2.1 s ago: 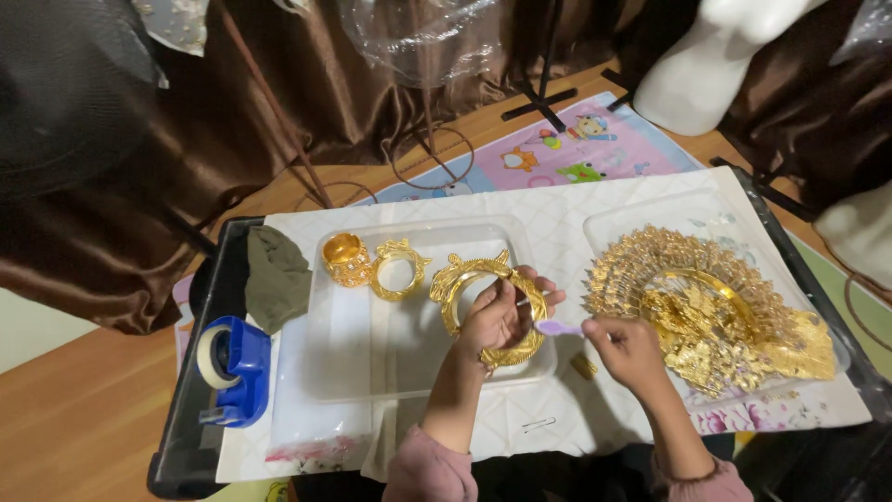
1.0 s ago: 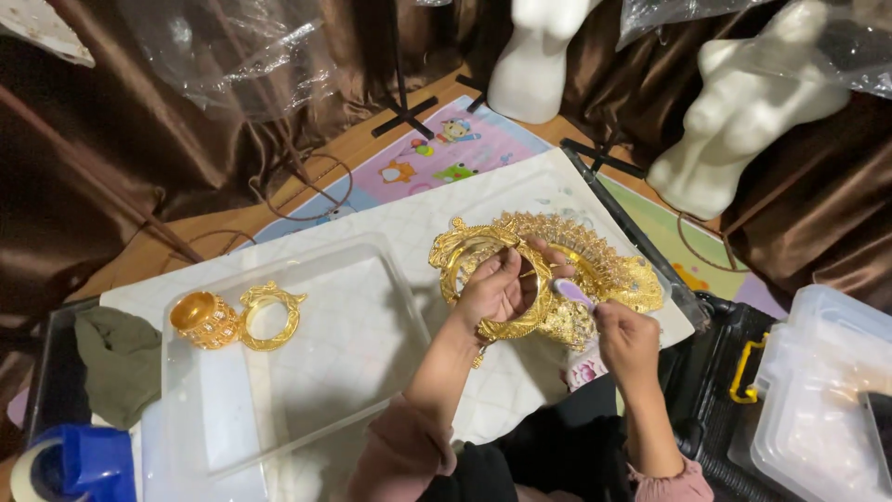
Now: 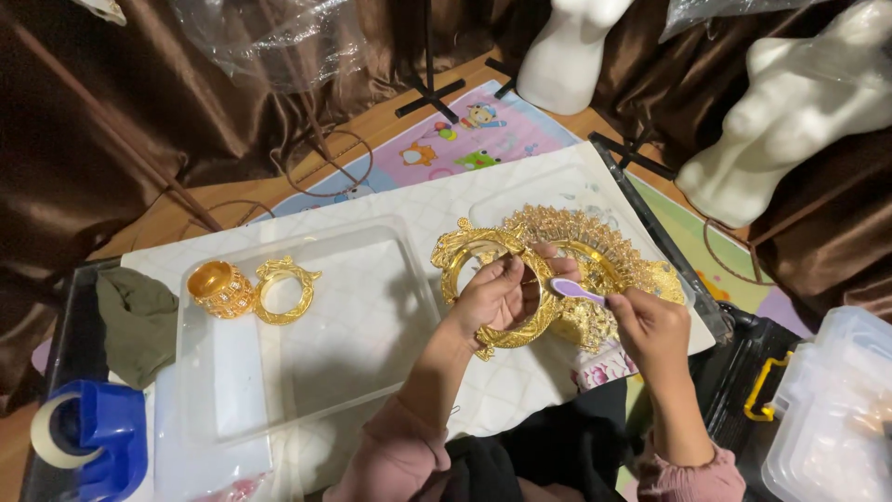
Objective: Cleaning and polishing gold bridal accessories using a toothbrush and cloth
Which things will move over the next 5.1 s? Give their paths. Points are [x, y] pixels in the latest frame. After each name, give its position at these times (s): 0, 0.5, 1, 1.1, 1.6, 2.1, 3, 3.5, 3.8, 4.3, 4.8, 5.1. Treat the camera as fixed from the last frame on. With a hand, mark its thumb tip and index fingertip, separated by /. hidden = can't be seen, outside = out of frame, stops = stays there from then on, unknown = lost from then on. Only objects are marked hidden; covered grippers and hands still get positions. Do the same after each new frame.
large gold hinged bangle: [498, 287] [492, 298] [493, 306] [494, 300] [494, 300] [498, 304] [495, 303] [495, 308] [493, 305] [493, 302] [489, 297] [480, 299]
purple and white toothbrush: [587, 296] [623, 316] [545, 330] [540, 329] [579, 340] [568, 342] [565, 347] [561, 343] [563, 364] [568, 349] [525, 372] [531, 365]
left hand: [518, 256]/[549, 251] [522, 263]/[541, 273] [523, 299]/[561, 279] [527, 289]/[558, 260] [516, 276]/[539, 297] [522, 287]/[541, 309] [520, 293]/[554, 301] [522, 298]/[564, 304] [517, 291]/[559, 298] [518, 284]/[558, 285] [510, 270]/[543, 259] [496, 264]/[521, 251]
right hand: [609, 292]/[624, 326] [607, 304]/[579, 319] [546, 325]/[526, 343] [542, 325]/[520, 352] [594, 332]/[595, 373] [593, 346]/[596, 373] [592, 349]/[592, 375] [588, 343]/[594, 371] [585, 359]/[591, 377] [591, 349]/[588, 365] [556, 371]/[569, 397] [562, 367]/[563, 391]

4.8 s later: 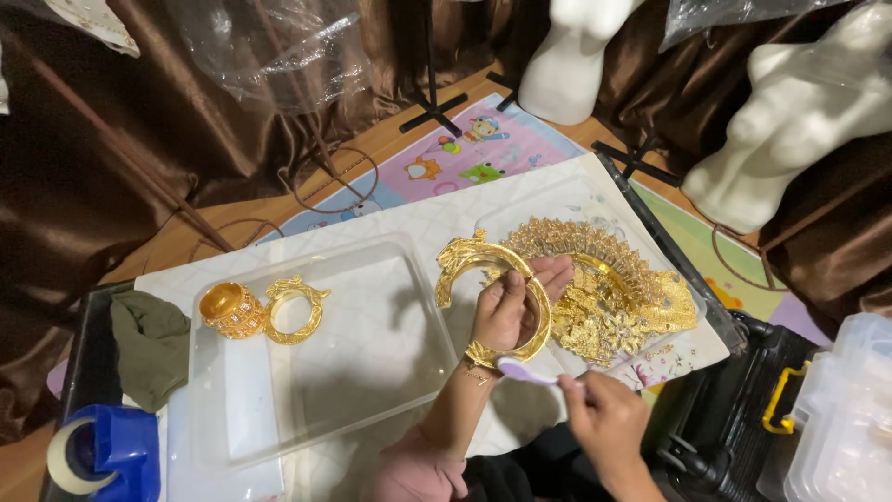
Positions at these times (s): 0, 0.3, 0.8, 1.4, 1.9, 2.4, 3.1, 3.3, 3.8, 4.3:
large gold hinged bangle: [496, 303] [487, 304] [505, 308] [509, 315] [504, 316] [530, 343] [545, 318] [544, 321] [532, 308] [522, 302]
purple and white toothbrush: [535, 376] [541, 370] [570, 377] [585, 331] [638, 357] [605, 334] [612, 317] [608, 317] [575, 316] [579, 341]
left hand: [516, 275]/[549, 263] [502, 269]/[527, 255] [532, 289]/[565, 282] [535, 301]/[575, 307] [533, 311]/[548, 348] [560, 343]/[555, 394] [556, 362]/[567, 326] [566, 366]/[567, 314] [521, 336]/[544, 316] [527, 340]/[549, 307]
right hand: [566, 375]/[580, 401] [572, 371]/[574, 395] [589, 371]/[595, 397] [611, 335]/[610, 361] [615, 335]/[573, 321] [595, 325]/[572, 353] [608, 313]/[599, 339] [601, 308]/[587, 336] [602, 305]/[593, 351] [620, 355]/[620, 355]

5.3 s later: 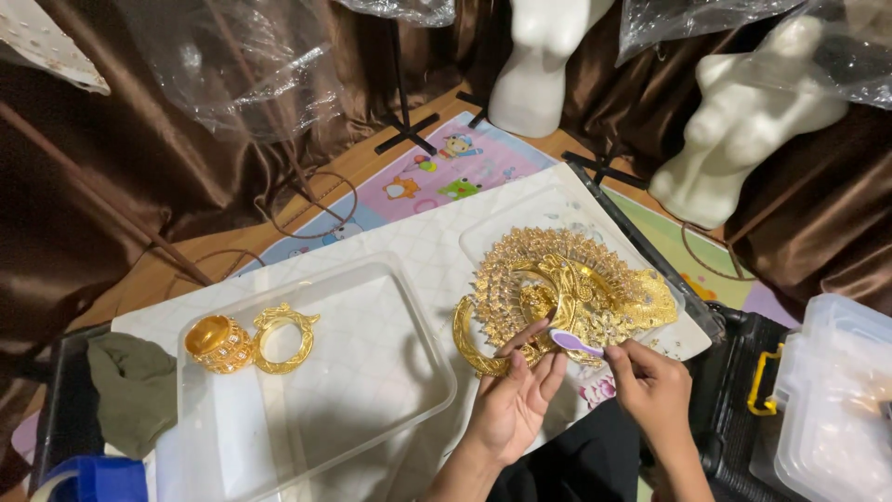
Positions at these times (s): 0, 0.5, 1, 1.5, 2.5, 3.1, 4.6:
large gold hinged bangle: [520, 321] [528, 326] [544, 335] [540, 338] [528, 337] [530, 333] [537, 348]
purple and white toothbrush: [585, 347] [605, 344] [619, 344] [588, 384] [612, 353] [617, 345] [618, 364]
left hand: [521, 355]/[544, 322] [530, 365]/[548, 334] [551, 373]/[569, 344] [542, 374]/[566, 341] [543, 377]/[561, 346] [541, 374]/[562, 345] [540, 393]/[562, 367]
right hand: [611, 348]/[614, 366] [633, 349]/[627, 360] [654, 347]/[648, 364] [618, 381]/[623, 401] [650, 350]/[642, 368] [657, 338]/[647, 358] [601, 356]/[577, 354]

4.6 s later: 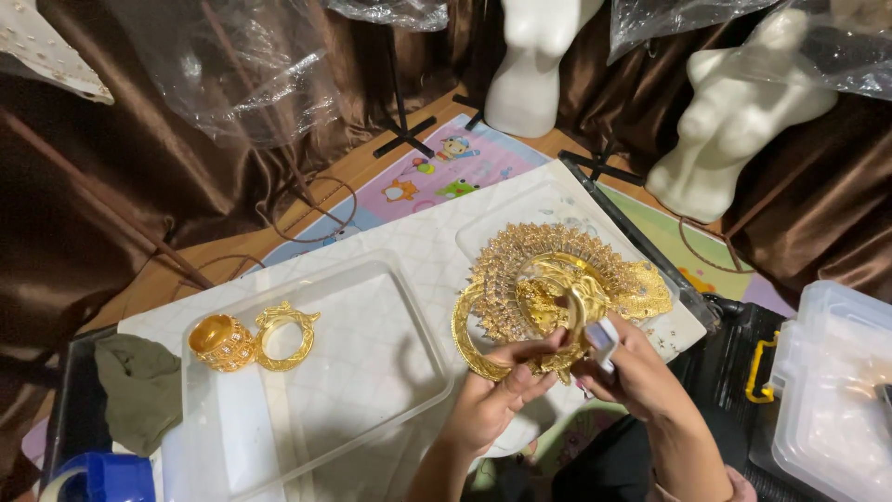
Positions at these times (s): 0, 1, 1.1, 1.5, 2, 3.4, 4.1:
large gold hinged bangle: [525, 332] [476, 347] [472, 347] [470, 346] [468, 348] [489, 370] [491, 365]
purple and white toothbrush: [605, 344] [534, 384] [582, 352] [575, 360] [577, 354] [604, 349] [643, 345]
left hand: [527, 372]/[549, 348] [530, 363]/[533, 322] [528, 363]/[529, 315] [525, 360]/[534, 326] [523, 364]/[531, 331] [526, 413]/[550, 392] [542, 400]/[553, 373]
right hand: [588, 338]/[566, 338] [566, 368]/[561, 378] [612, 339]/[610, 383] [614, 340]/[617, 363] [616, 332]/[620, 352] [624, 312]/[642, 355] [679, 318]/[690, 359]

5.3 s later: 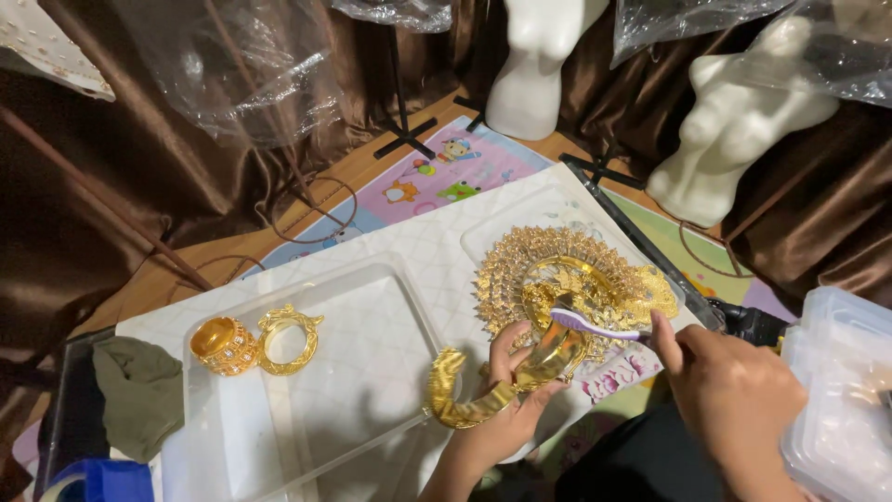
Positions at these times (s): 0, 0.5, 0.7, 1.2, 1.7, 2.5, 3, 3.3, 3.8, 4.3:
large gold hinged bangle: [507, 378] [484, 366] [486, 365] [481, 365] [500, 366] [557, 352] [534, 363] [528, 357] [530, 325] [530, 337]
purple and white toothbrush: [605, 329] [612, 340] [616, 311] [597, 371] [661, 371] [640, 373] [580, 356] [563, 352] [567, 322] [558, 339]
left hand: [553, 388]/[523, 323] [522, 399]/[534, 369] [518, 406]/[535, 379] [512, 400]/[529, 374] [501, 407]/[531, 385] [529, 405]/[497, 374] [536, 383]/[534, 356] [522, 372]/[526, 339] [521, 338]/[530, 303] [511, 340]/[524, 316]
right hand: [666, 311]/[697, 351] [637, 313]/[638, 353] [652, 287]/[652, 315] [629, 334]/[631, 371] [624, 331]/[620, 345] [585, 343]/[601, 363] [575, 351]/[553, 343] [582, 361]/[572, 383] [580, 343]/[561, 357] [579, 355]/[568, 361]

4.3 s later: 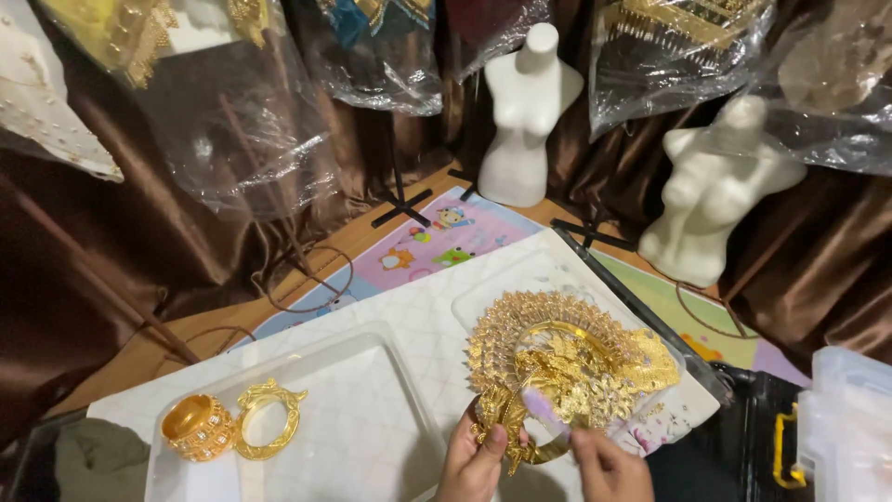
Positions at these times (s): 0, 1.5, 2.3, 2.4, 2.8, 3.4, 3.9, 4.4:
large gold hinged bangle: [520, 424] [531, 437] [534, 434] [534, 433] [527, 435] [535, 447] [547, 454] [537, 450]
purple and white toothbrush: [553, 421] [566, 412] [576, 392] [587, 392] [589, 412] [562, 429] [581, 426] [590, 404]
left hand: [499, 429]/[513, 399] [511, 435]/[520, 410] [513, 432]/[523, 406] [511, 432]/[521, 418] [502, 435]/[513, 414] [513, 438]/[523, 419] [523, 446]/[535, 423] [513, 438]/[525, 425]
right hand: [576, 440]/[565, 447] [596, 432]/[590, 436] [596, 414]/[582, 447] [606, 415]/[586, 446] [597, 436]/[589, 485] [597, 444]/[595, 464] [618, 433]/[609, 447] [618, 415]/[610, 437]

